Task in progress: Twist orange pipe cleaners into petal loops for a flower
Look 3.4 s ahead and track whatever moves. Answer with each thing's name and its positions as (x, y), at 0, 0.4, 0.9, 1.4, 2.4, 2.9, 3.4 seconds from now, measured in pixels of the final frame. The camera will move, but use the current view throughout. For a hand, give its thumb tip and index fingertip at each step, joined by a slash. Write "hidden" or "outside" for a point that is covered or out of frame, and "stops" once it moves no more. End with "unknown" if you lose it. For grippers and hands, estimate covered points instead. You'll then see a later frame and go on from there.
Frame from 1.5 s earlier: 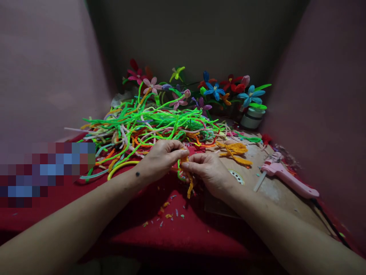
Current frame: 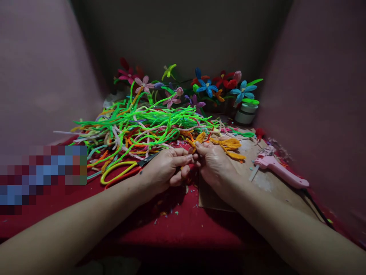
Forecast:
orange pipe cleaner: (196, 145) (194, 146) (189, 150) (184, 150) (185, 162) (183, 163) (182, 168)
left hand: (195, 156)/(197, 163) (197, 160)/(199, 169) (188, 149)/(184, 149) (183, 146)/(181, 148) (184, 155)/(185, 161) (185, 157)/(185, 162) (181, 153)/(182, 158)
right hand: (192, 142)/(196, 148) (191, 143)/(196, 149) (185, 144)/(189, 150) (183, 150)/(183, 155) (180, 165)/(188, 165) (179, 167)/(187, 169) (174, 169)/(183, 173)

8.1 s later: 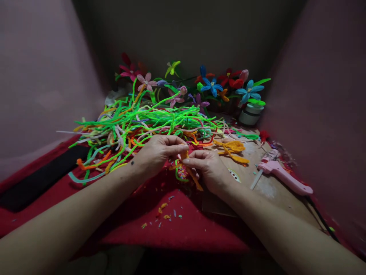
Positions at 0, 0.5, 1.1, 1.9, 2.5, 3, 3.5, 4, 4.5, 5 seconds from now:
orange pipe cleaner: (187, 163) (186, 165) (190, 152) (184, 157) stops
left hand: (190, 147)/(188, 152) (188, 147)/(185, 155) (191, 153)/(190, 154) (187, 160)/(183, 164) (186, 159)/(183, 164) (187, 159)/(184, 162) (189, 158)/(184, 164) (188, 154)/(184, 160) (189, 159)/(186, 163) (188, 159)/(184, 164)
right hand: (183, 162)/(190, 167) (181, 161)/(189, 168) (190, 152)/(194, 153) (190, 150)/(187, 157) (187, 154)/(188, 157) (189, 154)/(188, 159) (190, 149)/(191, 156) (185, 154)/(191, 159) (190, 160)/(190, 160) (188, 153)/(187, 153)

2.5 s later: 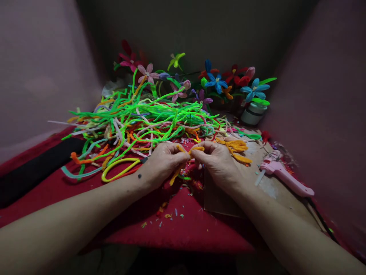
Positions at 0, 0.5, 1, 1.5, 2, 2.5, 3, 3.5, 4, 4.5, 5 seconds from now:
orange pipe cleaner: (188, 154) (189, 154) (188, 156) (188, 152) (189, 153) (188, 153) (190, 159) (190, 157) (191, 154) (194, 151) (199, 149)
left hand: (189, 157)/(186, 162) (190, 157)/(187, 160) (192, 156)/(187, 162) (191, 151)/(187, 158) (192, 157)/(189, 161) (192, 157)/(187, 162) (196, 160)/(184, 170) (193, 161)/(182, 170) (192, 159)/(185, 166) (195, 162)/(192, 168) (199, 162)/(191, 168)
right hand: (191, 152)/(191, 155) (192, 152)/(192, 157) (194, 146)/(194, 154) (189, 152)/(195, 157) (193, 158)/(194, 158) (192, 151)/(190, 150) (194, 148)/(197, 157) (195, 145)/(197, 157) (191, 150)/(193, 156) (192, 149)/(193, 152) (195, 146)/(197, 150)

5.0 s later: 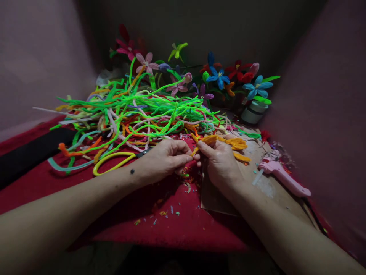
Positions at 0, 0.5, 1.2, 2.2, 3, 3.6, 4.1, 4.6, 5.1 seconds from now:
orange pipe cleaner: (199, 145) (197, 145) (188, 155) (188, 159) (187, 143) (190, 145) (190, 140) (186, 139) (189, 139)
left hand: (198, 158)/(190, 164) (186, 139)/(183, 144) (190, 148)/(189, 154) (189, 145)/(185, 154) (179, 115)/(178, 128) (186, 140)/(186, 145) (190, 139)/(188, 142) (189, 144)/(187, 141) (188, 146)/(184, 151)
right hand: (195, 141)/(196, 146) (193, 142)/(198, 147) (183, 158)/(189, 167) (182, 160)/(189, 168) (182, 141)/(189, 151) (186, 147)/(189, 155) (187, 140)/(191, 140) (186, 140)/(186, 139) (191, 138)/(193, 144)

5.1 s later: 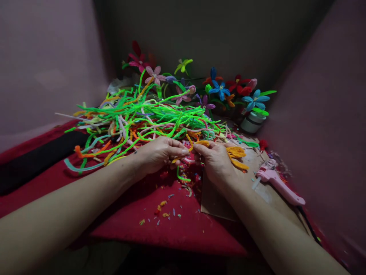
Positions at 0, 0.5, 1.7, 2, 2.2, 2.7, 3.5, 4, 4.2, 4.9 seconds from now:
orange pipe cleaner: (192, 147) (193, 146) (193, 148) (186, 151) (188, 151) (194, 151) (189, 152) (192, 151) (187, 152) (192, 147)
left hand: (191, 153)/(188, 157) (192, 152)/(185, 158) (187, 153)/(188, 157) (189, 148)/(187, 153) (188, 155)/(185, 158) (188, 156)/(185, 158) (184, 153)/(181, 160) (189, 156)/(182, 166) (188, 152)/(186, 162) (185, 156)/(183, 168)
right hand: (194, 145)/(195, 151) (195, 145)/(196, 150) (192, 151)/(195, 155) (190, 151)/(189, 154) (190, 151)/(188, 154) (191, 155)/(198, 160) (186, 152)/(185, 156) (190, 155)/(194, 162) (189, 153)/(188, 159) (186, 151)/(192, 158)

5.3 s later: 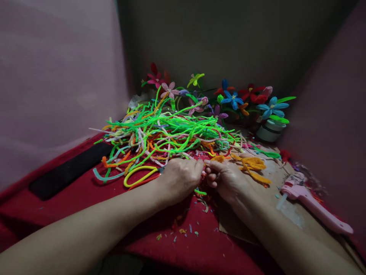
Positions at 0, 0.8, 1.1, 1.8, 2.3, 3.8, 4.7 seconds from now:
orange pipe cleaner: (215, 160) (236, 147) (254, 156) (243, 160) stops
orange pipe cleaner: hidden hidden hidden hidden (128, 156) (149, 137) hidden
left hand: (198, 170)/(197, 172) (224, 147)/(221, 150) (244, 151)/(242, 152) (160, 146)/(161, 148) (135, 144)/(136, 146) (143, 126)/(144, 127) unknown
right hand: (204, 162)/(209, 167) (186, 200)/(194, 207) (186, 218)/(197, 216) (194, 180)/(208, 197) (194, 178)/(206, 194) (193, 179)/(204, 193) (191, 179)/(188, 178)

